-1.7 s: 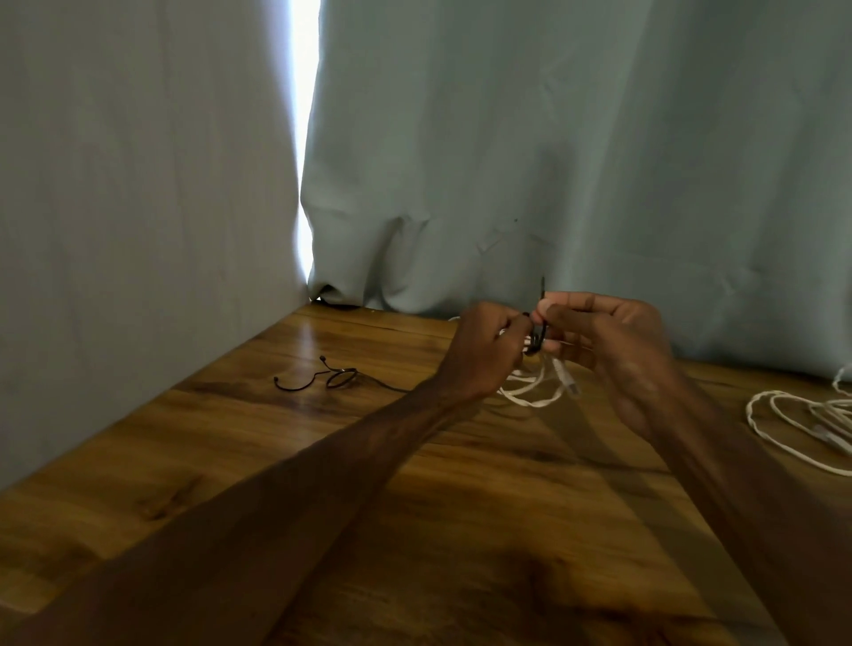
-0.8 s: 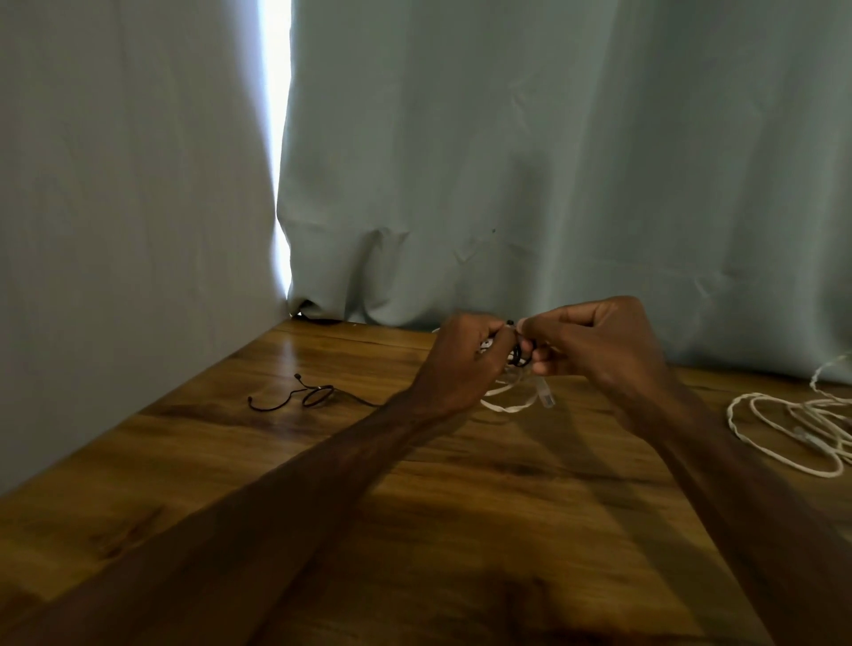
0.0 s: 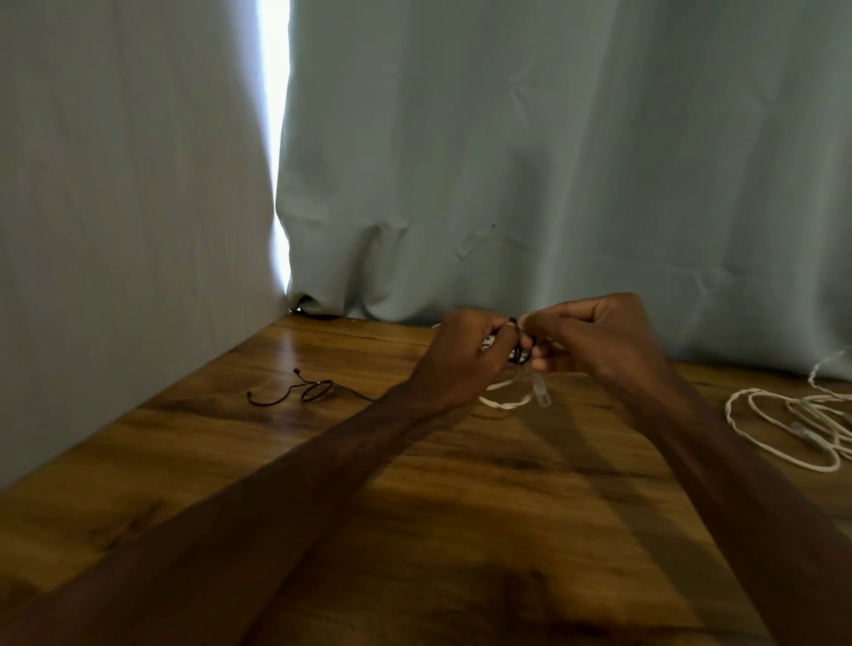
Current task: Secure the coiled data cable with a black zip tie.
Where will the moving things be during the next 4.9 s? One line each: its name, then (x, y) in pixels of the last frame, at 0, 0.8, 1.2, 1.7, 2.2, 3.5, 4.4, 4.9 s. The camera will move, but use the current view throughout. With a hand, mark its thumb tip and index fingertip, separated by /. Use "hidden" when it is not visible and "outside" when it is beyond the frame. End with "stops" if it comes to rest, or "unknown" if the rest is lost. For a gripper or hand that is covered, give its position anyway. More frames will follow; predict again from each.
coiled white data cable: (509, 378) (514, 386) (509, 392) (556, 406) (526, 417) (543, 439) (537, 382) (533, 365)
black zip tie: (516, 345) (527, 359) (513, 349) (556, 357) (531, 361) (557, 381) (542, 327) (531, 318)
left hand: (510, 325)/(527, 345) (523, 336)/(519, 365) (497, 318)/(495, 354) (530, 329)/(533, 367) (507, 351)/(513, 376) (564, 391)/(547, 416) (542, 338)/(537, 358) (534, 331)/(528, 345)
right hand: (531, 324)/(526, 331) (539, 325)/(534, 332) (525, 315)/(517, 320) (559, 304)/(550, 316) (539, 309)/(532, 316) (580, 285)/(570, 288) (559, 291)/(554, 311) (540, 298)/(538, 305)

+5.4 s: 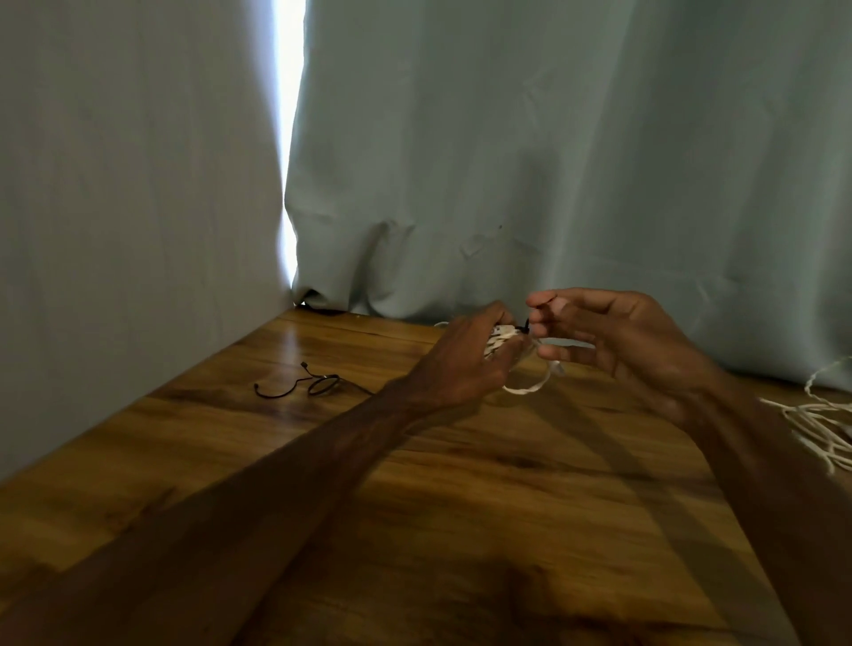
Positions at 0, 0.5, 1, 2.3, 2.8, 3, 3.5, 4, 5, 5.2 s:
coiled white data cable: (520, 357) (527, 357) (540, 368) (541, 381) (541, 382) (541, 378) (540, 381) (536, 383) stops
black zip tie: (524, 328) (542, 328) (555, 337) (549, 342) (549, 342) (546, 341) (547, 339) (543, 345) (537, 347) (537, 334)
left hand: (525, 337)/(511, 336) (540, 342)/(523, 338) (553, 355)/(541, 348) (554, 362)/(549, 358) (553, 360)/(544, 358) (550, 356)/(540, 356) (552, 359)/(542, 358) (548, 360)/(539, 362) (542, 361)/(536, 361) (542, 352)/(533, 358)
right hand: (559, 309)/(536, 308) (578, 325)/(558, 306) (569, 318)/(566, 305) (564, 341)/(556, 325) (561, 342)/(558, 328) (560, 345)/(555, 327) (558, 342)/(554, 324) (558, 352)/(554, 334) (549, 352)/(544, 335) (551, 334)/(549, 317)

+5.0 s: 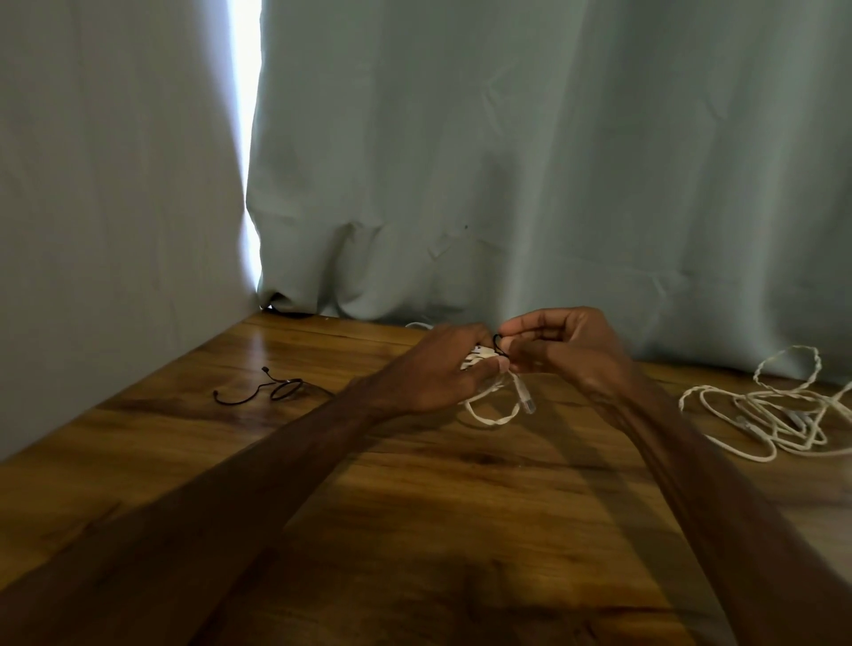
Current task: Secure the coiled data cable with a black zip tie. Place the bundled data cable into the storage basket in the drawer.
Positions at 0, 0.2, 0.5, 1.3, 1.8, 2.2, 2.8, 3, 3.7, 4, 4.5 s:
coiled white data cable: (491, 380) (493, 376) (484, 358) (495, 349) (504, 341) (511, 339) (531, 358) (602, 372) outside hidden outside
black zip tie: (498, 345) (497, 332) (479, 313) (486, 317) (498, 315) (506, 311) (525, 330) (595, 339) outside hidden hidden
left hand: (503, 358)/(497, 359) (502, 350)/(494, 356) (484, 319)/(483, 347) (483, 308)/(494, 337) (492, 351)/(494, 363) (506, 350)/(506, 358) (522, 363)/(525, 383) (589, 375)/(591, 398) outside outside outside
right hand: (509, 350)/(505, 333) (511, 332)/(509, 315) (504, 340)/(495, 344) (506, 362)/(498, 346) (508, 357)/(504, 349) (521, 346)/(507, 350) (551, 366)/(532, 366) (620, 392)/(604, 382) outside unknown

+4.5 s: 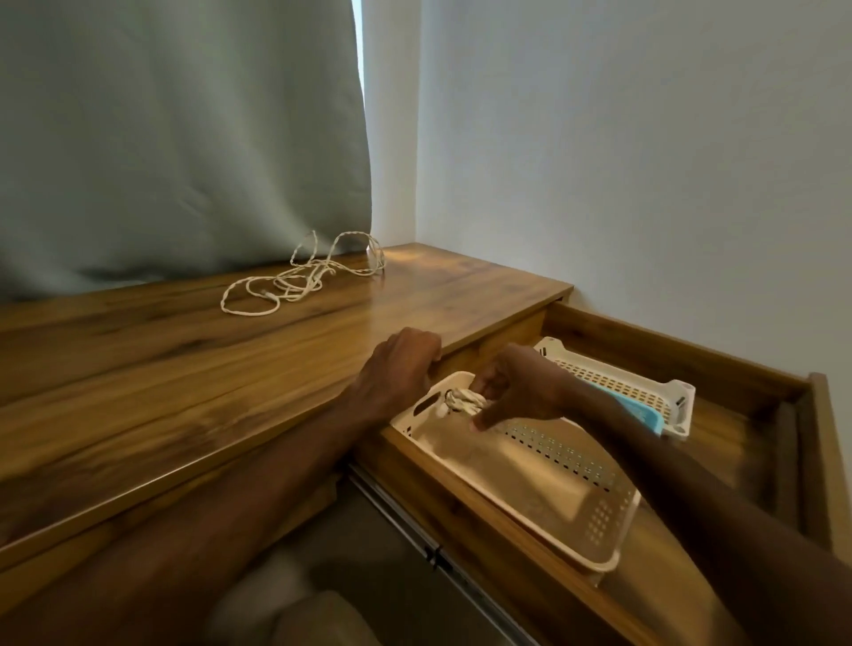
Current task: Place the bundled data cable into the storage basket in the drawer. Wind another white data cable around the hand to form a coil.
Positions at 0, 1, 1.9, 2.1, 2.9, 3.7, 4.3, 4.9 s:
coiled white data cable: (466, 402) (461, 437) hidden hidden hidden hidden hidden hidden
black zip tie: (482, 368) (448, 424) hidden hidden hidden hidden hidden hidden
twisted white data cable: (276, 285) (276, 285) (276, 285) (262, 287) (243, 291) (147, 326) (73, 319) (68, 319)
smooth white data cable: (342, 260) (342, 260) (342, 260) (351, 263) (340, 262) (236, 312) (308, 310) (294, 328)
left hand: (425, 364)/(435, 359) (370, 351)/(369, 349) (187, 320)/(188, 324) (180, 317)/(184, 319) (194, 310)/(196, 323) (153, 296)/(141, 285) (42, 285)/(40, 277) (10, 284)/(14, 268)
right hand: (475, 421)/(470, 402) (419, 380)/(411, 377) (265, 286)/(269, 284) (259, 295)/(269, 286) (277, 273)/(288, 266) (208, 249)/(202, 248) (306, 279)/(299, 272) (257, 301)/(263, 304)

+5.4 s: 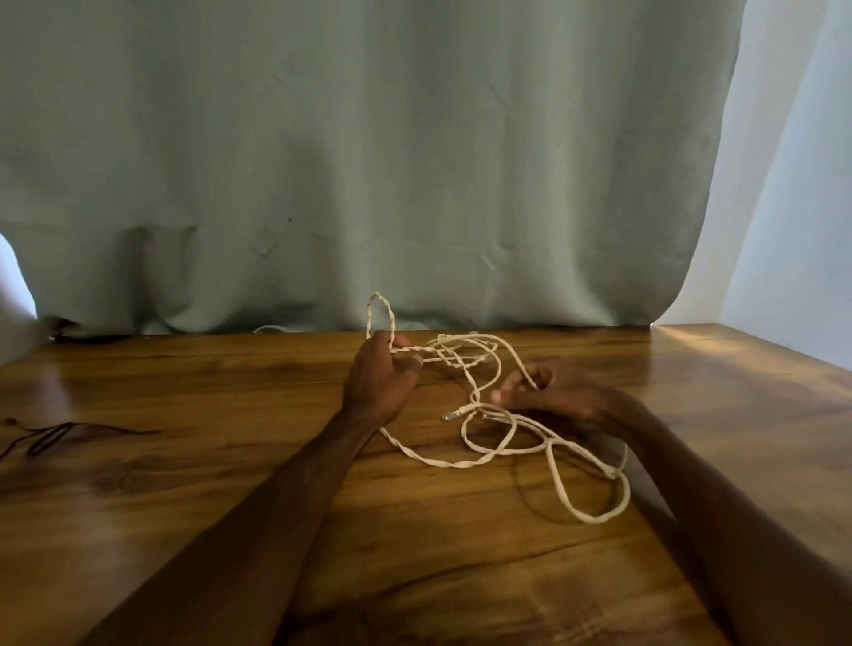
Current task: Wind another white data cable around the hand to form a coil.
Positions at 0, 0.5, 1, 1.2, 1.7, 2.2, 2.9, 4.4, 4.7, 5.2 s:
twisted white data cable: (405, 377) (421, 383) (429, 384) (433, 384) (447, 398) (367, 374) (377, 366) (384, 353) (392, 355) (433, 372)
smooth white data cable: (550, 429) (563, 442) (557, 454) (560, 460) (565, 442) (626, 394) (602, 400) (624, 377) (616, 361) (612, 372)
left hand: (420, 353)/(407, 342) (446, 358)/(432, 352) (458, 357)/(438, 341) (460, 357)/(444, 339) (490, 427)/(469, 353) (380, 352)/(379, 345) (374, 348)/(382, 341) (369, 319)/(377, 326) (379, 322)/(387, 329) (429, 339)/(441, 341)
right hand: (495, 400)/(503, 403) (497, 366)/(490, 404) (480, 368)/(485, 411) (460, 405)/(492, 417) (482, 386)/(483, 395) (601, 310)/(586, 329) (561, 336)/(555, 349) (685, 316)/(676, 295) (630, 343)/(621, 321) (621, 349)/(630, 333)

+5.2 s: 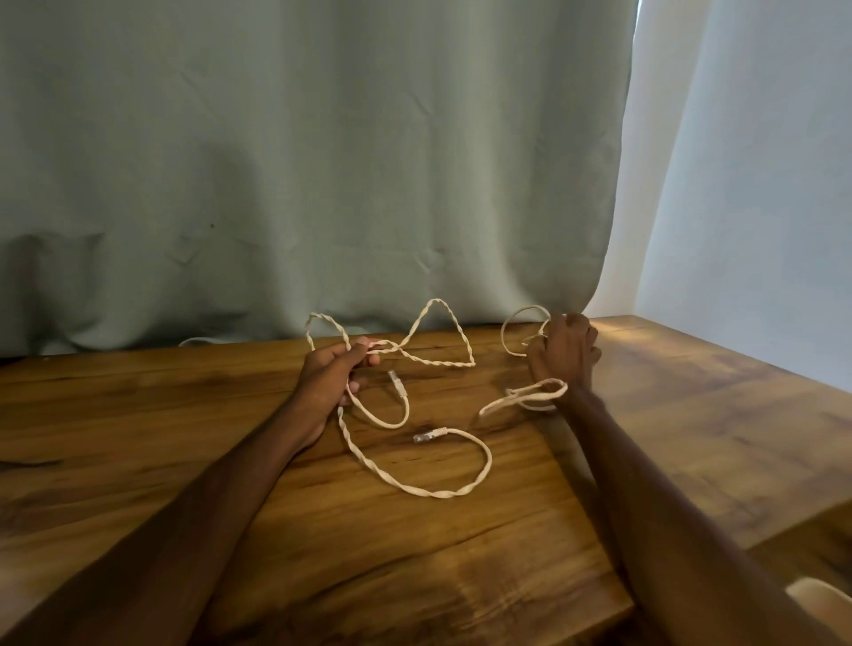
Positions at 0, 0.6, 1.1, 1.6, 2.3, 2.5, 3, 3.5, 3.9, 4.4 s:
twisted white data cable: (369, 374) (365, 384) (368, 386) (365, 386) (375, 405) (373, 410) (370, 399) (391, 404) (390, 386) (355, 370)
smooth white data cable: (537, 364) (552, 378) (529, 376) (555, 380) (562, 368) stops
left hand: (363, 342)/(375, 344) (360, 347)/(377, 363) (360, 349)/(375, 362) (358, 342)/(364, 364) (343, 361)/(347, 366) (333, 360)/(340, 368) (346, 377)/(347, 384) (396, 346)/(398, 331) (405, 333)/(412, 337) (297, 285)/(323, 279)
right hand: (543, 342)/(552, 327) (487, 395)/(481, 392) (511, 378)/(497, 373) (477, 401)/(473, 388) (465, 366)/(457, 354) (389, 398)/(393, 390) (411, 335)/(407, 330) (414, 327)/(411, 331) (427, 321)/(405, 314) (393, 340)/(386, 352)

